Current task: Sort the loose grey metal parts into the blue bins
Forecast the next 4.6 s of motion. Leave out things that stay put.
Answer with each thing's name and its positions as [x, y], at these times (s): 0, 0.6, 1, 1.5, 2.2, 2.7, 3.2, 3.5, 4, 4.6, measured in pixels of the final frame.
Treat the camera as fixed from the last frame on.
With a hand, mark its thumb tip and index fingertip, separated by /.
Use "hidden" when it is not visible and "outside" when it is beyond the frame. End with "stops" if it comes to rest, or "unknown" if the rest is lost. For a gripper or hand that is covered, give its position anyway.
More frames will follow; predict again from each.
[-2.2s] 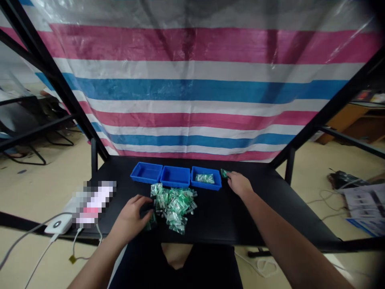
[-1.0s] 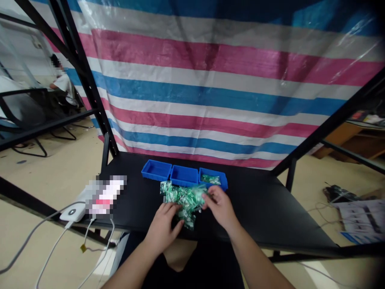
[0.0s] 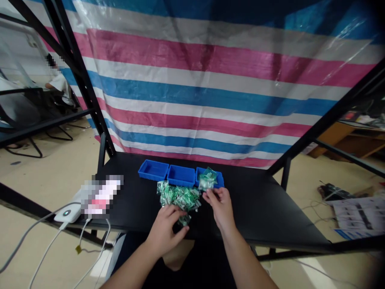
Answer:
green plastic packet: hidden hidden hidden hidden [184, 217] [184, 217] [185, 202] [194, 188] hidden hidden
green plastic packet: hidden hidden hidden hidden hidden hidden hidden hidden [170, 192] [185, 192]
left hand: [186, 227]/[188, 215] [183, 215]/[185, 209] [167, 210]/[169, 205] [177, 216]/[182, 215] [165, 195]/[162, 187] [165, 193]/[163, 193] [170, 202]/[167, 201] [167, 199]/[166, 197] [161, 188]/[158, 187] [177, 195]/[177, 190]
right hand: [208, 191]/[215, 194] [189, 214]/[190, 212] [195, 202]/[204, 205] [189, 203]/[194, 203] [189, 221]/[189, 211] [189, 217]/[189, 211] [190, 201]/[193, 198] [195, 194]/[199, 194] [194, 199]/[200, 202] [188, 189]/[189, 189]

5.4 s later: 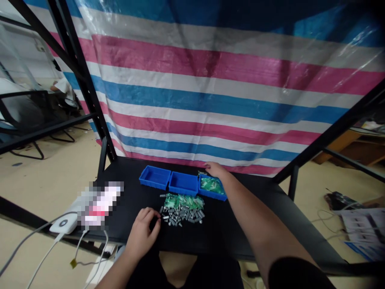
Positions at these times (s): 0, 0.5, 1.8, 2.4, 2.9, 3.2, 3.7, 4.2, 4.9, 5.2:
green plastic packet: hidden hidden hidden [209, 208] [210, 207] [212, 210] [226, 193] hidden hidden hidden
green plastic packet: [171, 201] [171, 201] [171, 201] [171, 201] [171, 201] [171, 201] [171, 201] [171, 201] [167, 200] [186, 188]
right hand: [206, 170]/[203, 166] [210, 168]/[210, 165] [205, 195]/[202, 193] [225, 185]/[225, 179] [210, 212]/[208, 203] [213, 216]/[213, 204] [230, 196]/[229, 192] [220, 193]/[215, 192] [171, 206]/[169, 201] [191, 190]/[188, 188]

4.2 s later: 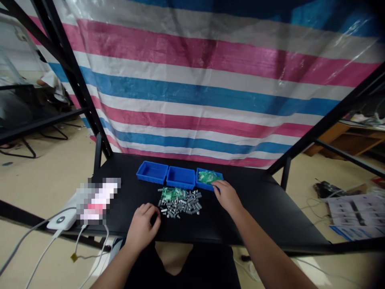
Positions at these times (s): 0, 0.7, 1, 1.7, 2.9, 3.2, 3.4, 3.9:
green plastic packet: [168, 194] [166, 194] [183, 182] [203, 175] hidden hidden hidden hidden
green plastic packet: [179, 193] [179, 193] [179, 193] [179, 193] [197, 175] [202, 176] [203, 176] hidden
right hand: [217, 186]/[212, 185] [169, 199]/[167, 196] [189, 184]/[186, 182] [206, 181]/[204, 182] [203, 173]/[201, 172] [208, 177]/[205, 176] [206, 179]/[203, 180] [219, 192]/[221, 185]

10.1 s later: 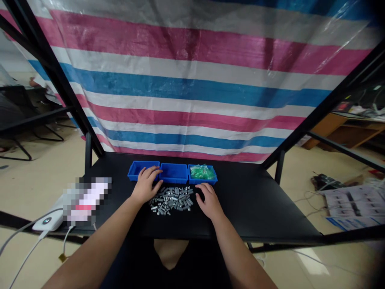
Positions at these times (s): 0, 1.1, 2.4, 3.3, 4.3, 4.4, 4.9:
left hand: [161, 181]/[162, 173] [136, 183]/[137, 173] [140, 175]/[137, 169] [140, 190]/[140, 189] [145, 195]/[147, 194] stops
right hand: [199, 193]/[196, 186] [185, 191]/[184, 191] [194, 206]/[189, 203] [191, 199]/[188, 198] [190, 188]/[189, 186] [190, 188]/[189, 188] [190, 191]/[188, 191]

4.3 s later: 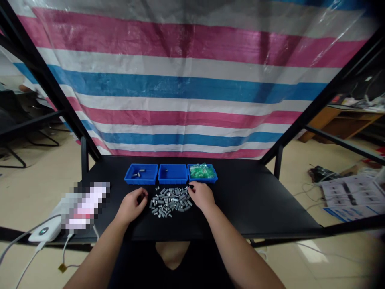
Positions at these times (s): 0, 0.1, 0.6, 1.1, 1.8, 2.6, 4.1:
right hand: [191, 188]/[190, 186] [190, 188]/[189, 188] [191, 191]/[189, 191] [187, 174]/[186, 174] [186, 176]/[182, 171] [175, 191]/[173, 187] [197, 203]/[194, 202]

